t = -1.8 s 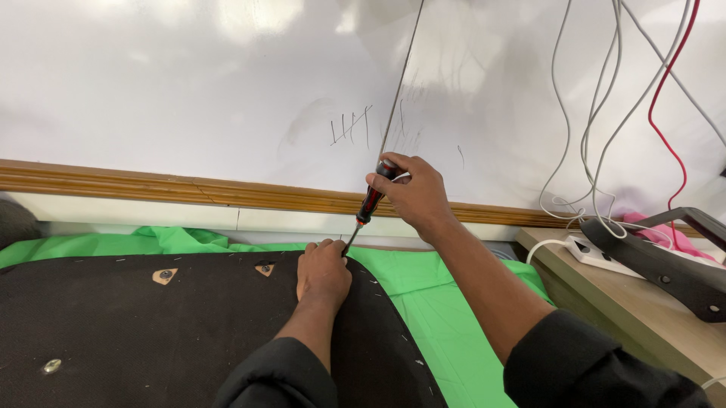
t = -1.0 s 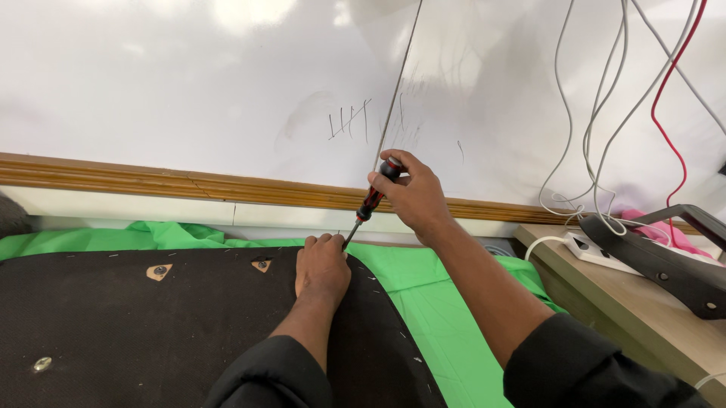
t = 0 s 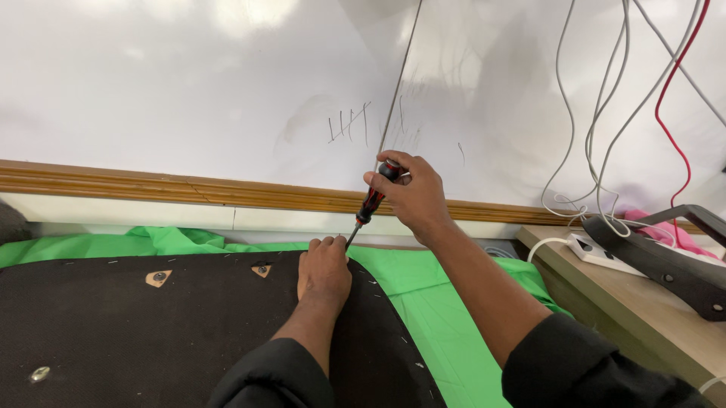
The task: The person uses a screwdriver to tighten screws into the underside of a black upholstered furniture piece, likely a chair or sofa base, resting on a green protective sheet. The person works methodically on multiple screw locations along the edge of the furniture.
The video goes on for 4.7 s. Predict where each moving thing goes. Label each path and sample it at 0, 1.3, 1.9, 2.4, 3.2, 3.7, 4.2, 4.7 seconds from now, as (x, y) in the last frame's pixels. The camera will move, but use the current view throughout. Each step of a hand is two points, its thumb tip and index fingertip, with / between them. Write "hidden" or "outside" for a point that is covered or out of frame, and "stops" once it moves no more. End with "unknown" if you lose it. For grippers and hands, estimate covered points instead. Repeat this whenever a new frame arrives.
right hand: (367, 177)/(377, 161) (377, 179)/(387, 164) (365, 179)/(379, 172) (364, 174)/(382, 169) (382, 176)/(390, 147) (373, 173)/(382, 153) (367, 180)/(382, 155) (377, 176)/(390, 165)

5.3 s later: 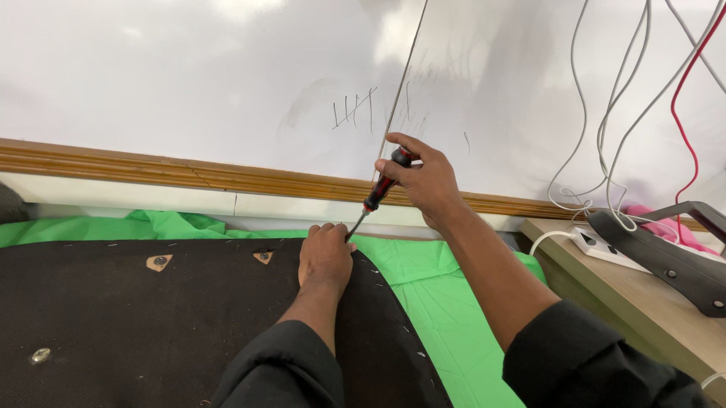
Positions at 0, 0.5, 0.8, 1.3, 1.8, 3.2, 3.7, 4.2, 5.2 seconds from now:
right hand: (381, 167)/(388, 142) (383, 159)/(394, 145) (397, 168)/(406, 137) (386, 161)/(399, 145) (394, 171)/(401, 144) (382, 163)/(387, 147) (393, 166)/(393, 139) (393, 171)/(401, 142) (376, 167)/(385, 135)

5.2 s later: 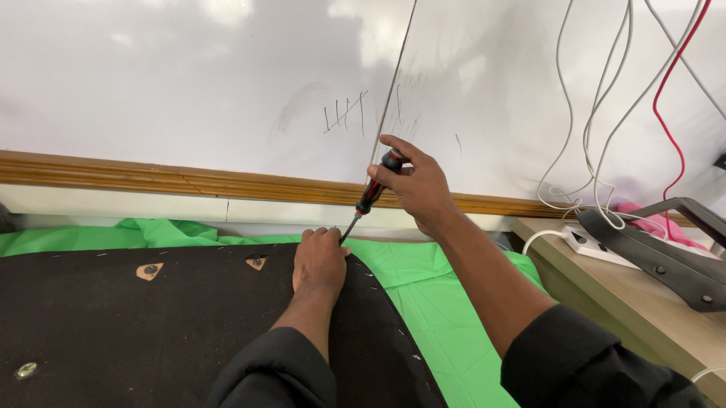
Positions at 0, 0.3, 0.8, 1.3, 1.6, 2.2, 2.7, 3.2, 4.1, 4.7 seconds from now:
right hand: (371, 172)/(380, 140) (378, 185)/(383, 149) (373, 175)/(384, 144) (368, 167)/(390, 157) (375, 166)/(396, 144) (386, 168)/(400, 143) (385, 171)/(395, 143) (378, 172)/(389, 134) (376, 164)/(387, 145) (370, 167)/(388, 149)

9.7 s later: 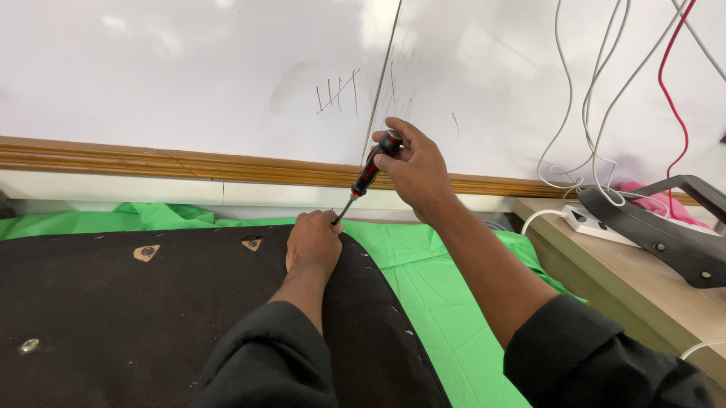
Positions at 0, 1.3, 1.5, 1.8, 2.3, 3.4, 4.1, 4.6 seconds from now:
right hand: (375, 156)/(384, 118) (378, 155)/(385, 127) (371, 151)/(385, 134) (383, 162)/(385, 124) (363, 156)/(370, 115) (370, 144)/(382, 139) (374, 145)/(383, 134) (377, 159)/(390, 120)

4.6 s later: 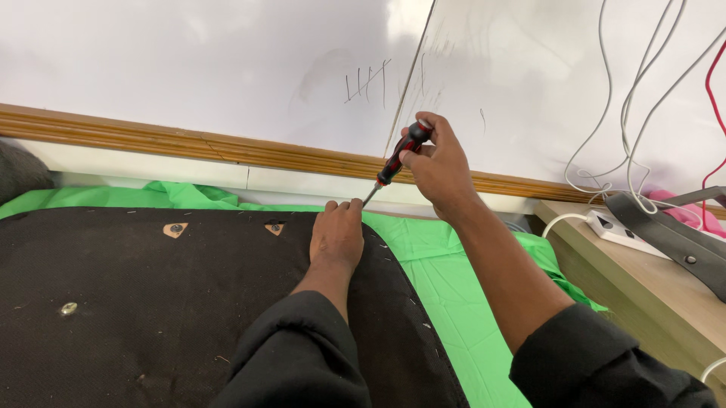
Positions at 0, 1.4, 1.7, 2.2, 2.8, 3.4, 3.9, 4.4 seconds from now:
right hand: (402, 152)/(416, 114) (398, 142)/(415, 129) (403, 143)/(418, 108) (397, 148)/(416, 126) (404, 148)/(419, 113) (402, 147)/(418, 113) (399, 140)/(412, 123) (400, 139)/(413, 123)

